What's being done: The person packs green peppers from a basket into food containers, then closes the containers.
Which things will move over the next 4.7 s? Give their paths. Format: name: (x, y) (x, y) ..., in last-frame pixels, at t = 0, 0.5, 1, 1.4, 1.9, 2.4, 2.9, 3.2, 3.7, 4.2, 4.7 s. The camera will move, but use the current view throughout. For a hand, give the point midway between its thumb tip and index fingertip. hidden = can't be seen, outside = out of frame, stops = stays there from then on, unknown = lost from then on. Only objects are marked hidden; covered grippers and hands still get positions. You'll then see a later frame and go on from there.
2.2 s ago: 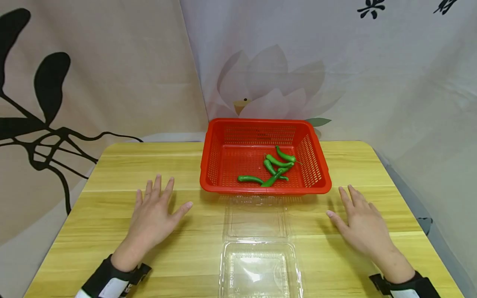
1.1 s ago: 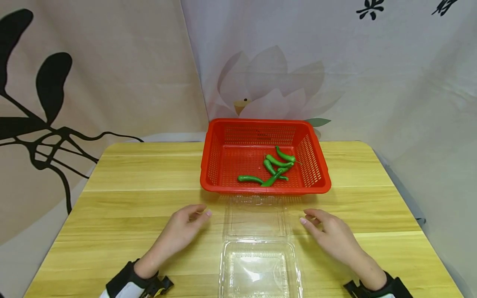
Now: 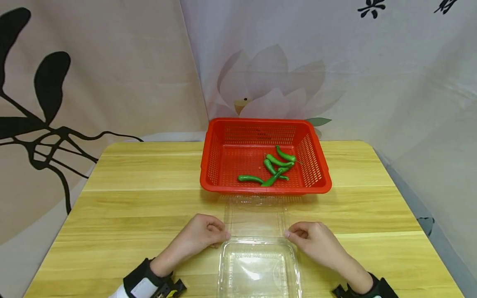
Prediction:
clear plastic clamshell container: (257, 246) (256, 251) (256, 255) (256, 256) (252, 248) (249, 242) (243, 236) stops
left hand: (226, 233) (224, 240) (222, 247) (221, 248) (221, 241) (221, 238) (215, 237) stops
right hand: (282, 234) (283, 242) (284, 248) (284, 247) (281, 238) (275, 229) (275, 218) (286, 198) (286, 167) (273, 162) (265, 176)

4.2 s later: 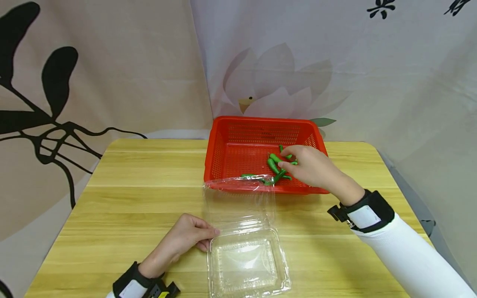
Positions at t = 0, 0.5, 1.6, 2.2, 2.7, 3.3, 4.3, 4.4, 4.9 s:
green pepper: (276, 179) (276, 179) (270, 179) (273, 169) (275, 159) (281, 154) (272, 162) (269, 165) (259, 190)
right hand: (277, 161) (269, 175) (270, 183) (272, 175) (273, 164) (277, 159) (267, 168) (265, 171) (253, 194)

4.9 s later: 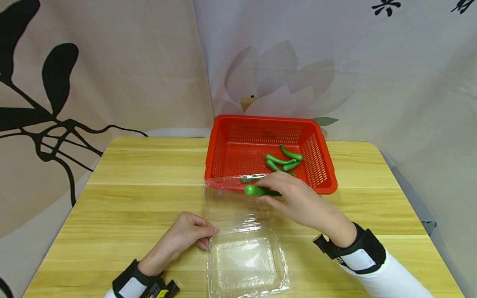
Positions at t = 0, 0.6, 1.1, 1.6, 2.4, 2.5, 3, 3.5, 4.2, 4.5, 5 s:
green pepper: (260, 191) (248, 224) (241, 240) (242, 248) (243, 249) (243, 249) (243, 248) (244, 243) stops
right hand: (254, 195) (245, 226) (240, 244) (247, 253) (247, 252) (247, 252) (243, 251) (245, 247) (255, 191) (257, 165) (258, 154)

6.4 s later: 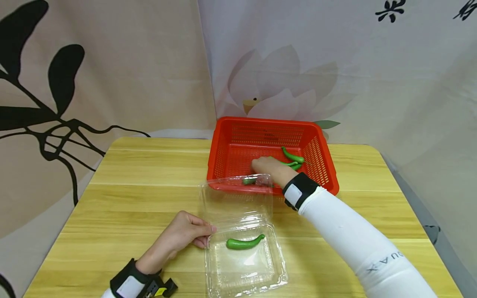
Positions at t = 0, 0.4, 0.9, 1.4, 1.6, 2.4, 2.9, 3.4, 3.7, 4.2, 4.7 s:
green pepper: (254, 180) (254, 181) (260, 171) (266, 161) (270, 159) (276, 156) (272, 169) (264, 184) (259, 200) (248, 228) (244, 245)
right hand: (255, 179) (254, 180) (258, 175) (261, 166) (264, 164) (269, 162) (267, 175) (258, 191) (252, 204) (244, 233) (243, 249)

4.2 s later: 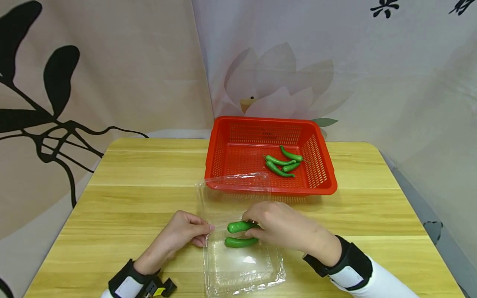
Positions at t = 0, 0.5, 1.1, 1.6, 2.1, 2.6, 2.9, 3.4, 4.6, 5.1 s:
green pepper: (244, 226) (241, 243) (242, 250) (242, 252) stops
right hand: (242, 232) (241, 248) (243, 255) (244, 256) (241, 256) (244, 230) (252, 198) (263, 158) (265, 151) (269, 168)

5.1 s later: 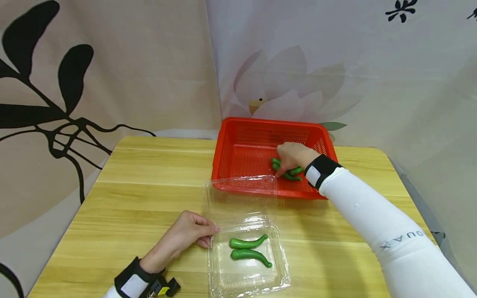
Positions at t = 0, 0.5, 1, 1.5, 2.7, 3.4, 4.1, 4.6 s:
pair of green peppers: (279, 166) (280, 167) (279, 161) (279, 158) (278, 160) (275, 153) (281, 142) (276, 151)
right hand: (275, 170) (277, 172) (274, 167) (273, 164) (271, 166) (266, 158) (274, 150) (267, 157)

